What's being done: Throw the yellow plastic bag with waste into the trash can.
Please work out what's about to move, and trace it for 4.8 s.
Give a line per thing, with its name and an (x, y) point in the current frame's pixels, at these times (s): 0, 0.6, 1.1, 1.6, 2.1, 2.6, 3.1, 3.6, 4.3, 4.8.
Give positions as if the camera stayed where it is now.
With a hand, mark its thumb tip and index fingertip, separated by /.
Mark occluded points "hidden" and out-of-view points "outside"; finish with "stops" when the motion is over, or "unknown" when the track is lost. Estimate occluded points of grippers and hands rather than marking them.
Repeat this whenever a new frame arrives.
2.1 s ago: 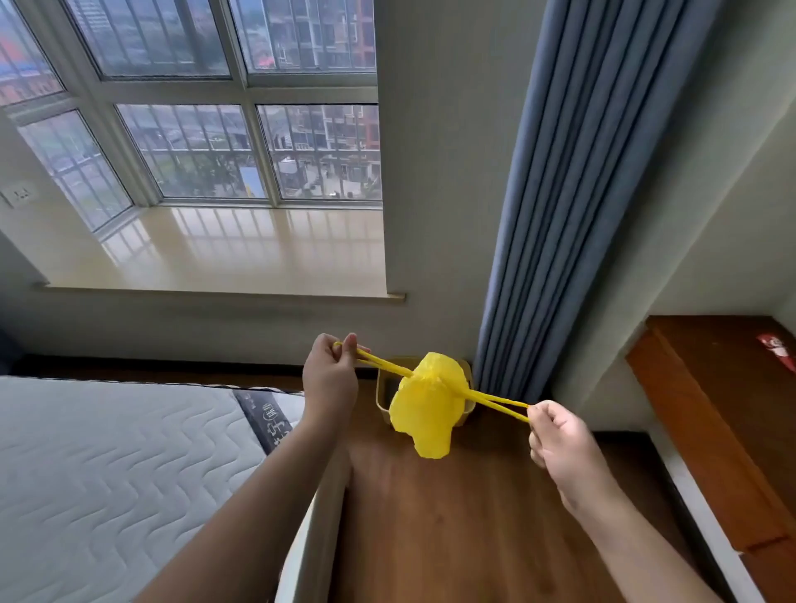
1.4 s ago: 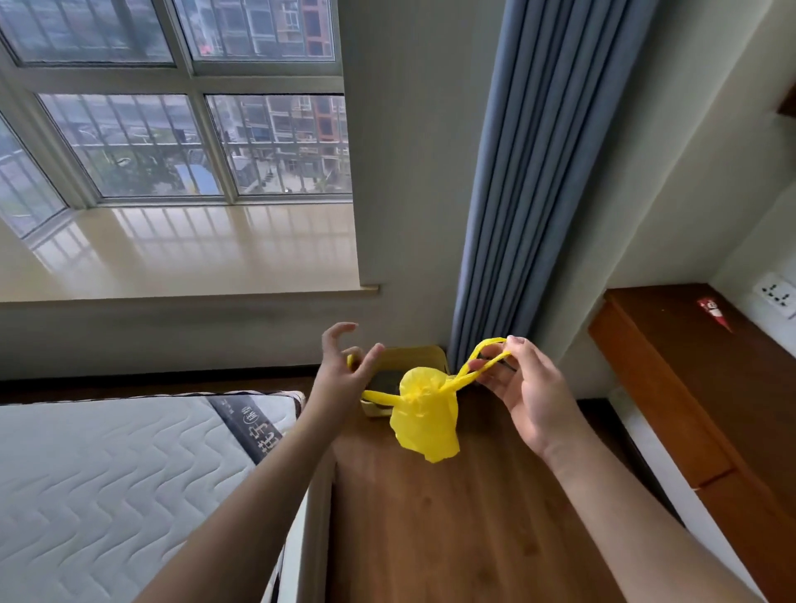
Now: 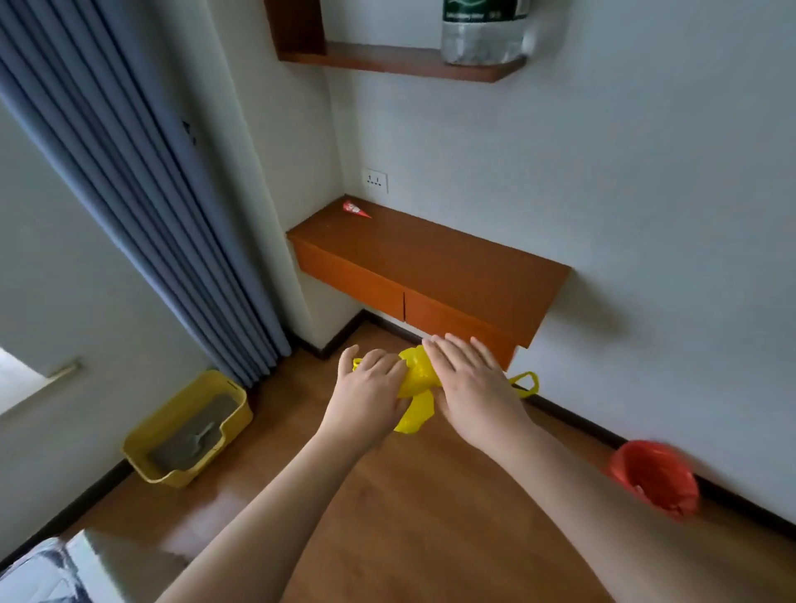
yellow plastic waste bag: (415, 385) (695, 451) outside outside outside outside (768, 420) (693, 466) (669, 488) (690, 500)
left hand: (404, 405)/(400, 382) (684, 451)/(667, 410) (780, 430)/(775, 394) outside outside outside (763, 424)/(755, 403) (691, 468)/(686, 451) (671, 482)/(668, 468) (690, 484)/(680, 466)
right hand: (435, 388)/(426, 339) (710, 462)/(716, 412) outside outside outside outside (785, 424)/(778, 413) (706, 470)/(703, 458) (680, 491)/(679, 485) (694, 487)/(693, 476)

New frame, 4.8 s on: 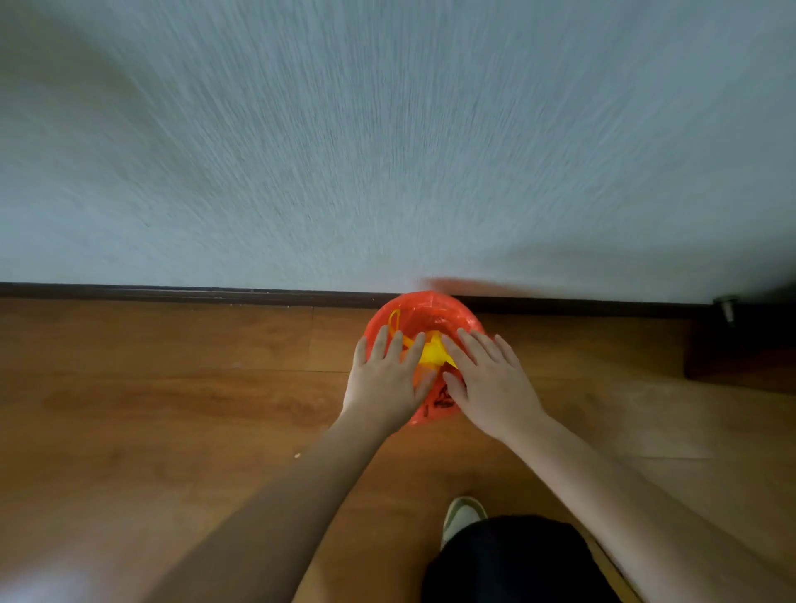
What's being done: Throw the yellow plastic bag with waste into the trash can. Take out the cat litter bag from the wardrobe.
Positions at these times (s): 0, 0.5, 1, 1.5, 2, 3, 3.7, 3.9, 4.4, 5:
left hand: (435, 367)/(420, 329) (532, 281)/(443, 188) unknown
right hand: (443, 369)/(445, 336) (591, 272)/(585, 213) unknown

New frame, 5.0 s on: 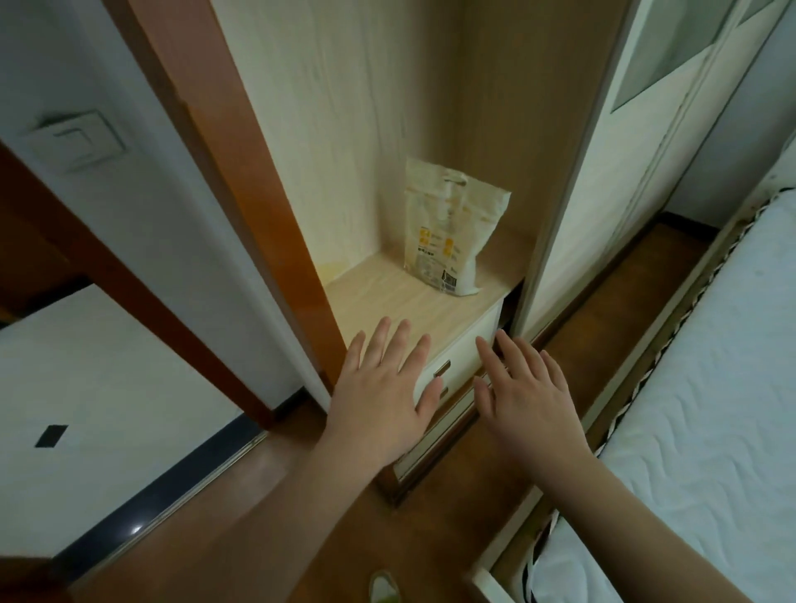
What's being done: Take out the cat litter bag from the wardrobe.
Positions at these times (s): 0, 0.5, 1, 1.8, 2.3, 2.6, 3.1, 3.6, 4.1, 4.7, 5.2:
cream and yellow cat litter bag: (449, 228) (449, 228) (449, 228) (449, 228) (449, 228) (442, 234) (443, 249) (496, 279) (606, 329) (703, 475) (753, 591)
left hand: (442, 375)/(432, 324) (437, 287)/(435, 257) (455, 277)/(447, 258) (472, 206)/(457, 179) (438, 194)/(450, 156) (425, 196)/(440, 173) (426, 198)/(421, 200) (480, 206)/(491, 200) (619, 247)/(622, 244) (756, 397)/(770, 380) outside
right hand: (476, 376)/(484, 343) (453, 297)/(470, 274) (480, 260)/(491, 236) (491, 215)/(499, 183) (468, 190)/(476, 159) (467, 198)/(469, 179) (481, 208)/(470, 210) (544, 231)/(538, 229) (671, 306)/(668, 305) outside outside

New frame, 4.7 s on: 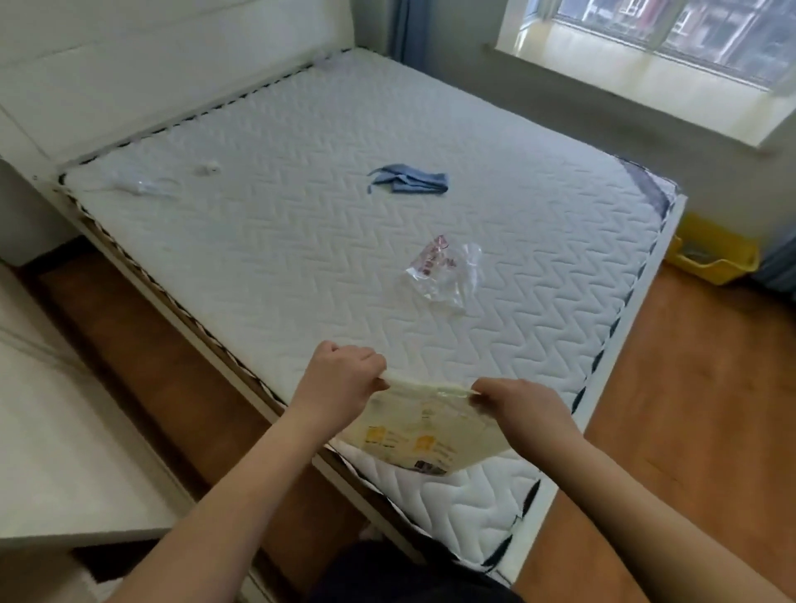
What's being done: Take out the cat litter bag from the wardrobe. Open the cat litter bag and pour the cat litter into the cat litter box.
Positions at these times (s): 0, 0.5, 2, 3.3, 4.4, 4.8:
cream and yellow cat litter bag: (417, 426) (500, 425) outside outside outside outside
left hand: (376, 393)/(367, 384) (460, 384)/(454, 374) outside outside outside outside
right hand: (480, 390)/(475, 395) (578, 418)/(564, 416) outside outside outside outside

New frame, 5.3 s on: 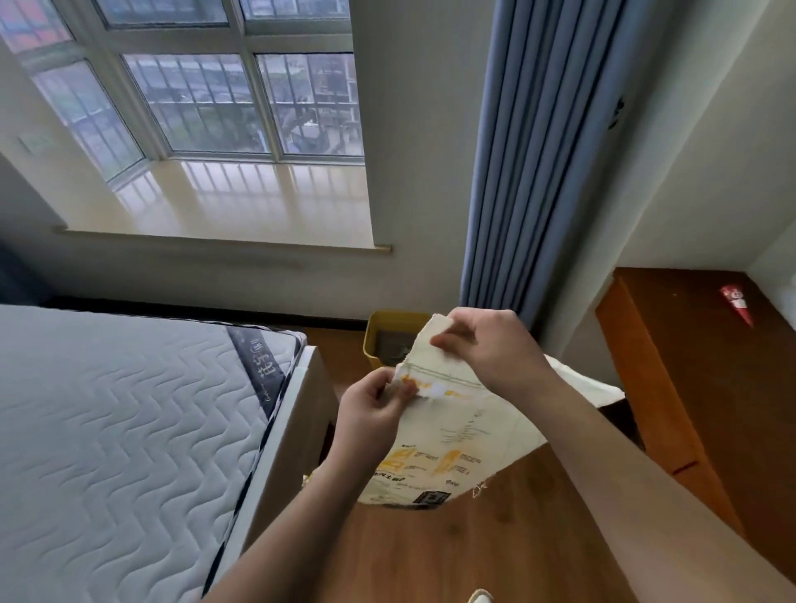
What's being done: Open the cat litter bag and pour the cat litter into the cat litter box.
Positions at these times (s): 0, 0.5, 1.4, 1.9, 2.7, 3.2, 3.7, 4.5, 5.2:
cream and yellow cat litter bag: (450, 425) (494, 349) (417, 305) (392, 290) (414, 265) (399, 295) (388, 322) (380, 332) (368, 339)
left hand: (410, 380)/(414, 394) (448, 338)/(446, 340) (378, 332)/(374, 338) (368, 294)/(364, 299) (385, 289)/(382, 287) (354, 334)/(350, 330) (353, 354)/(350, 352) (342, 336)/(341, 340) (337, 331)/(334, 334)
right hand: (427, 338)/(442, 344) (459, 289)/(461, 296) (436, 230)/(434, 232) (377, 282)/(366, 269) (399, 276)/(398, 276) (390, 281)/(389, 285) (382, 303)/(382, 305) (390, 310)/(390, 311) (386, 316)/(386, 315)

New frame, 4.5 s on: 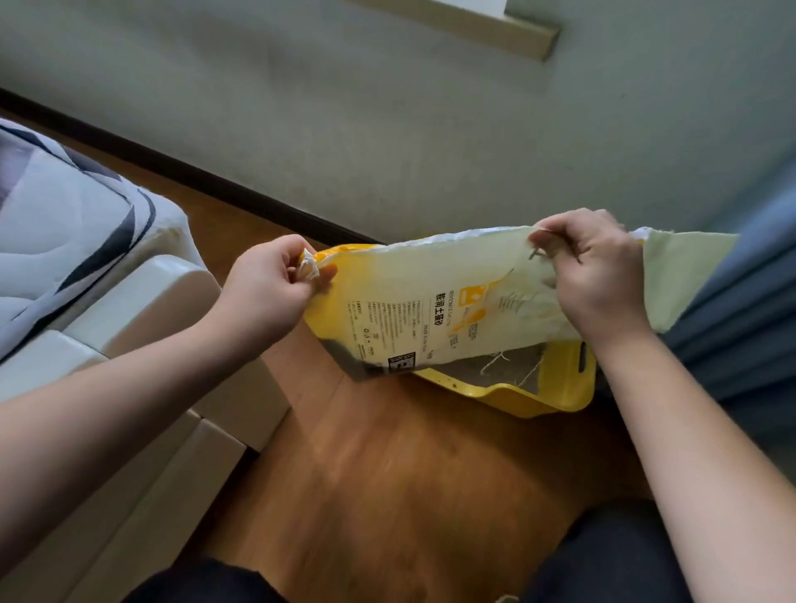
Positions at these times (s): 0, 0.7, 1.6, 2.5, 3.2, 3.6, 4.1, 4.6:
cream and yellow cat litter bag: (473, 298) (421, 307) (450, 319) (487, 304) (443, 304) (397, 308) (456, 286) (507, 293)
left hand: (334, 267)/(325, 275) (312, 238)/(299, 247) (379, 244)/(367, 253) (441, 220)/(428, 231) (401, 216)/(386, 229) (333, 216)/(317, 235) (417, 204)/(406, 219) (471, 207)/(458, 223)
right hand: (538, 228)/(533, 231) (506, 245)/(506, 243) (538, 265)/(530, 267) (592, 263)/(579, 266) (544, 255)/(538, 258) (496, 251)/(489, 250) (557, 245)/(551, 248) (606, 253)/(600, 254)

